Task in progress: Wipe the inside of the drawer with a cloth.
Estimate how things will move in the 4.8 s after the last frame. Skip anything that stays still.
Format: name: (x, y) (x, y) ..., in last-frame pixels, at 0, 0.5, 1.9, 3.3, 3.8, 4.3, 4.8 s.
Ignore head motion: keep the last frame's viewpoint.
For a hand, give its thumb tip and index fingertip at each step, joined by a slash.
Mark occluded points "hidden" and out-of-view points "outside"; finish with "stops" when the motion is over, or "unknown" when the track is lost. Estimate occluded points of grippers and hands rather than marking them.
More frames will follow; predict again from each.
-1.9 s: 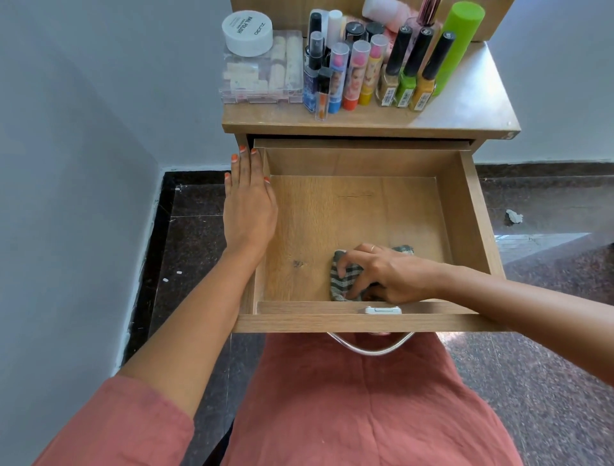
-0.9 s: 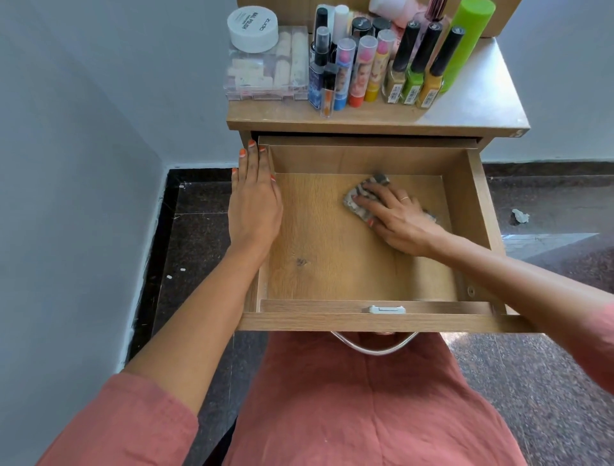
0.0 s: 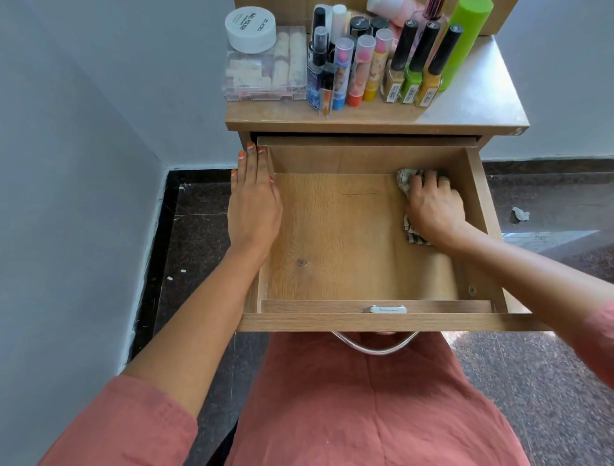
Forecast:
green and white checked cloth: (414, 200) (414, 200) (316, 194) (416, 197) (418, 205) (428, 253) (429, 229)
right hand: (422, 195)/(422, 184) (418, 197)/(421, 183) (307, 192)/(305, 169) (418, 198)/(418, 173) (424, 209)/(423, 183) (435, 245)/(426, 226) (411, 217)/(405, 196)

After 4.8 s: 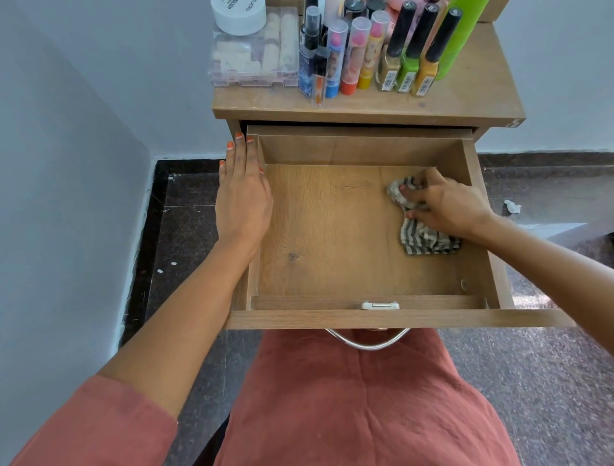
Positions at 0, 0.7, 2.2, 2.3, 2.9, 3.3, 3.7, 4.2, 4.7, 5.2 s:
green and white checked cloth: (422, 223) (405, 272) (394, 271) (403, 271) (401, 239) (403, 242) (406, 273) (403, 239) (398, 190) (403, 229)
right hand: (405, 210)/(399, 189) (441, 277)/(397, 292) (420, 284)/(392, 282) (433, 283)/(398, 279) (429, 244)/(384, 227) (432, 249)/(388, 234) (441, 276)/(395, 272) (425, 242)/(388, 226) (423, 195)/(392, 182) (419, 253)/(397, 225)

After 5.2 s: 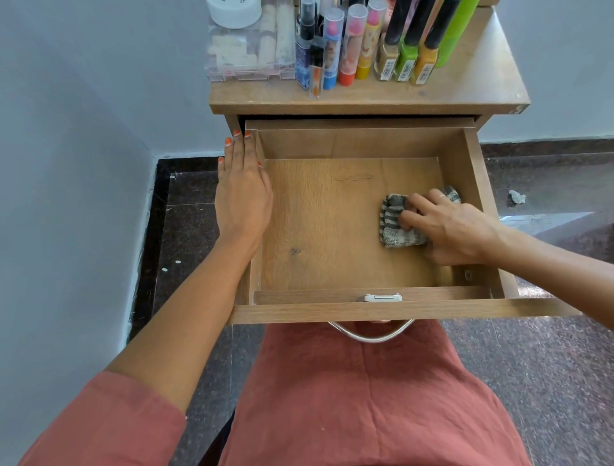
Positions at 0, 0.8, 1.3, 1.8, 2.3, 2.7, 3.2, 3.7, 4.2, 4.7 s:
green and white checked cloth: (405, 221) (397, 175) (406, 172) (297, 157) (385, 158) (421, 157) (351, 159) (306, 156) (289, 143) (305, 152)
right hand: (421, 245)/(399, 217) (396, 169)/(409, 151) (408, 156)/(433, 134) (303, 169)/(292, 145) (376, 161)/(364, 146) (414, 154)/(408, 154) (341, 168)/(339, 185) (291, 177)/(293, 187) (286, 151)/(277, 145) (277, 171)/(278, 172)

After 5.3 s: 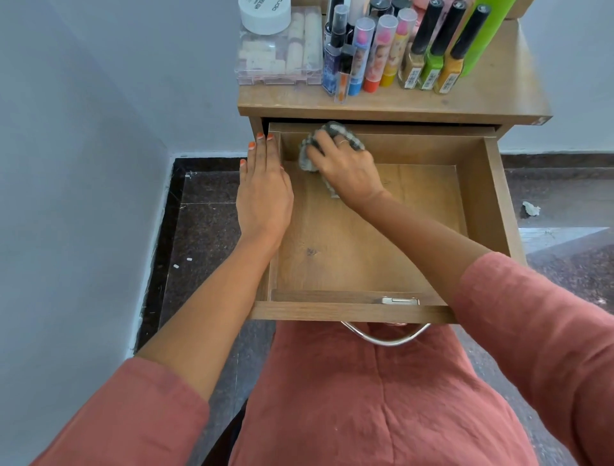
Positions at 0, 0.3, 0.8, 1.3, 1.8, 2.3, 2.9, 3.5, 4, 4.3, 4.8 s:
green and white checked cloth: (328, 151) (429, 155) (362, 149) (421, 158) (444, 154) (383, 165) (305, 182) (291, 190) (296, 232) (298, 186) (290, 254)
right hand: (325, 165)/(315, 157) (423, 157)/(420, 148) (364, 185)/(353, 161) (409, 185)/(394, 167) (459, 153)/(450, 143) (384, 181)/(383, 174) (310, 187)/(299, 160) (291, 178)/(277, 166) (296, 220)/(285, 222) (297, 175)/(287, 181) (289, 246)/(294, 249)

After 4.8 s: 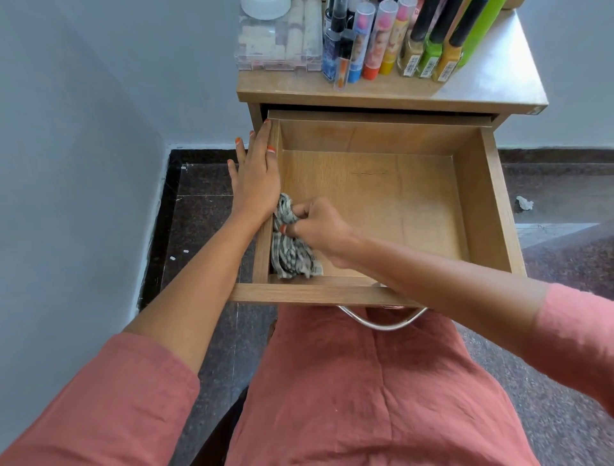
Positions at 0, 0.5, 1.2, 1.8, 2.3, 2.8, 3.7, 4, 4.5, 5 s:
green and white checked cloth: (290, 240) (294, 243) (319, 223) (292, 262) (293, 261) (296, 262) (298, 264) (368, 264) (418, 266) (435, 270)
right hand: (288, 233)/(293, 234) (285, 231)/(299, 216) (306, 210)/(303, 214) (302, 254)/(279, 258) (301, 261)/(279, 255) (294, 269)/(276, 257) (287, 269)/(304, 279) (352, 269)/(367, 276) (397, 269)/(396, 279) (431, 267)/(405, 267)

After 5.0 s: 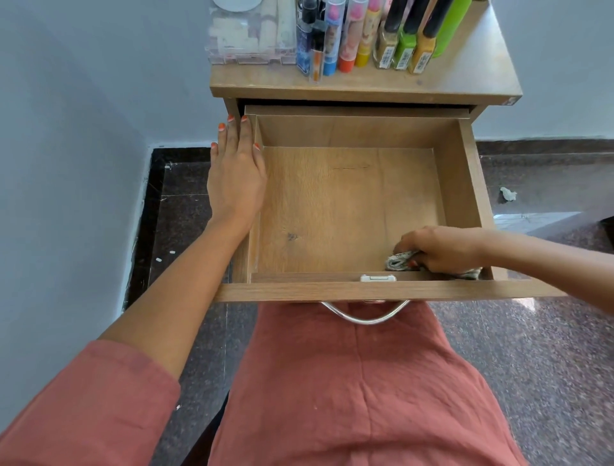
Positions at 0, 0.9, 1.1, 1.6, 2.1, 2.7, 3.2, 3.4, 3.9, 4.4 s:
green and white checked cloth: (417, 263) (466, 213) (458, 168) (466, 208) (457, 180) (457, 160) (470, 191) (457, 161) (457, 155) (475, 208)
right hand: (413, 260)/(389, 261) (438, 238)/(433, 237) (434, 188)/(429, 187) (441, 240)/(433, 234) (437, 203)/(429, 198) (436, 178)/(420, 172) (472, 226)/(460, 190) (468, 186)/(455, 149) (465, 185)/(454, 136) (468, 244)/(474, 192)

